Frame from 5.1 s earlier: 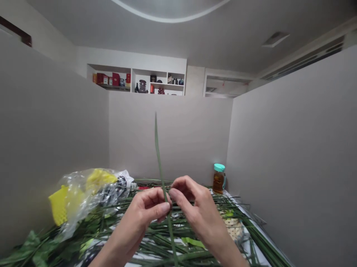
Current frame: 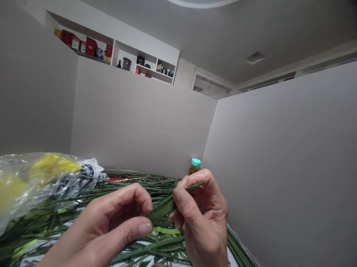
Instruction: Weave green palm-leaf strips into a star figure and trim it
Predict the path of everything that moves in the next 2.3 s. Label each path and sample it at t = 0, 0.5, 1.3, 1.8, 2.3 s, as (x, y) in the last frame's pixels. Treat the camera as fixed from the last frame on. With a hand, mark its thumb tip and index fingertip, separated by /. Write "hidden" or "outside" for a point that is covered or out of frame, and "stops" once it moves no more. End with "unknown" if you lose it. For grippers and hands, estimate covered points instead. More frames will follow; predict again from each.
green palm-leaf strip: (162, 211) (160, 209) (150, 193) (166, 195) (193, 239)
right hand: (178, 184)/(183, 198) (186, 178)/(188, 191) (156, 181)/(155, 167) (194, 174)/(198, 166) (230, 209)/(235, 202)

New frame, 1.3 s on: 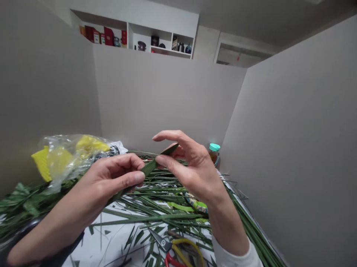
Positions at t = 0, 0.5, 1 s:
green palm-leaf strip: (150, 168) (169, 172) (198, 217)
left hand: (150, 175)/(142, 178) (154, 182)/(145, 185) (178, 224)/(174, 223)
right hand: (156, 157)/(152, 142) (202, 153)/(207, 145) (246, 196)/(255, 189)

